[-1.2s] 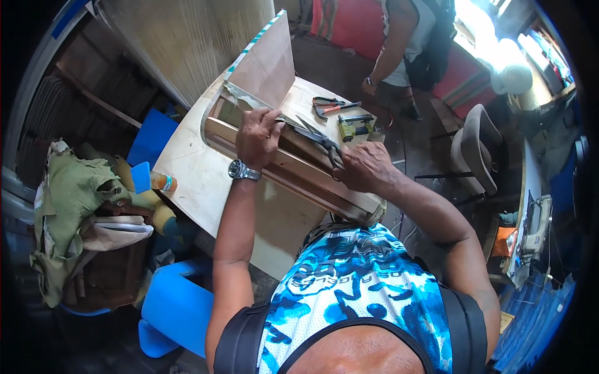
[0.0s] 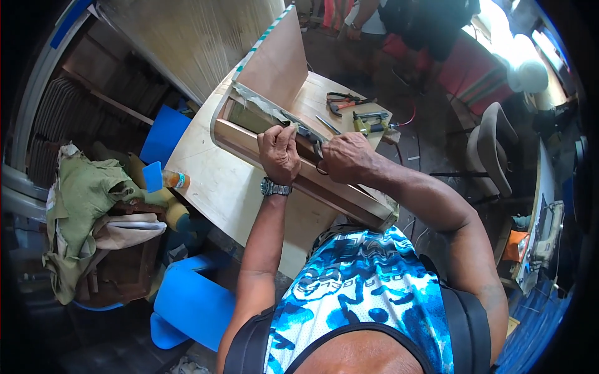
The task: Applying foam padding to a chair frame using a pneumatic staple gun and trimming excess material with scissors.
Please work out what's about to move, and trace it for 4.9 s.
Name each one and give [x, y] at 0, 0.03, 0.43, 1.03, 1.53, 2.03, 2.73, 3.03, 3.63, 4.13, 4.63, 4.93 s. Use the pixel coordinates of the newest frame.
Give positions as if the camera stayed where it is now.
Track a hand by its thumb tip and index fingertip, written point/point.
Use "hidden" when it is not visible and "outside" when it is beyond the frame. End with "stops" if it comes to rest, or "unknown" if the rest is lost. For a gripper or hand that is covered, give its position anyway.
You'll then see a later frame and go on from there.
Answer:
metal scissors with dark handles: [309, 137] [309, 136] [310, 135] [294, 122] [281, 112] [274, 109] [257, 94] [256, 94] [252, 90] [356, 84] [380, 184] [384, 186]
strip of excess green padding: [265, 107] [264, 106] [265, 106] [265, 105] [262, 104] [261, 105] [257, 113] [258, 117] [261, 129] [267, 262] hidden hidden
left hand: [293, 132]/[293, 126] [294, 132]/[294, 126] [295, 132]/[295, 125] [292, 129]/[291, 124] [287, 132]/[287, 125] [284, 140]/[286, 131] [273, 150]/[271, 144] [273, 155]/[269, 147] [267, 161]/[266, 155] [271, 273]/[267, 271] [250, 225]/[231, 219] [307, 186]/[289, 166]
right hand: [323, 168]/[339, 162] [323, 166]/[339, 161] [331, 160]/[335, 156] [315, 140]/[319, 136] [304, 132]/[311, 125] [297, 128]/[300, 120] [277, 117]/[279, 112] [278, 120]/[276, 113] [272, 114]/[271, 110] [368, 99]/[375, 104] [383, 194]/[386, 196] [385, 228]/[389, 228]

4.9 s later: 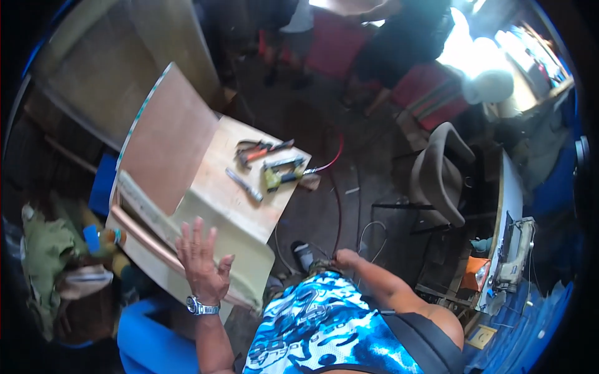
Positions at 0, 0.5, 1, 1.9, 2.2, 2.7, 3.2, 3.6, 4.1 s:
metal scissors with dark handles: [324, 229] [331, 232] [289, 223] [247, 176] [246, 175] [246, 175] [246, 175] [246, 175] hidden
wooden chair frame with green padding: [183, 206] [176, 206] [163, 233] [172, 203] [172, 209] [169, 220] [171, 224] [186, 242] [198, 277]
left hand: [230, 257]/[210, 235] [251, 228]/[240, 219] [225, 256]/[198, 243] [198, 298]/[181, 303] [195, 297]/[180, 306] [193, 312]/[181, 315] [170, 304]/[173, 301] [171, 298]/[180, 289] [156, 306]/[169, 297]
right hand: [332, 263]/[337, 262] [334, 242]/[338, 240] [299, 227]/[305, 225] [268, 201]/[266, 196] [265, 244]/[264, 238] [254, 249]/[257, 243] [263, 222]/[265, 222] [271, 209]/[271, 206] [252, 216]/[251, 202]

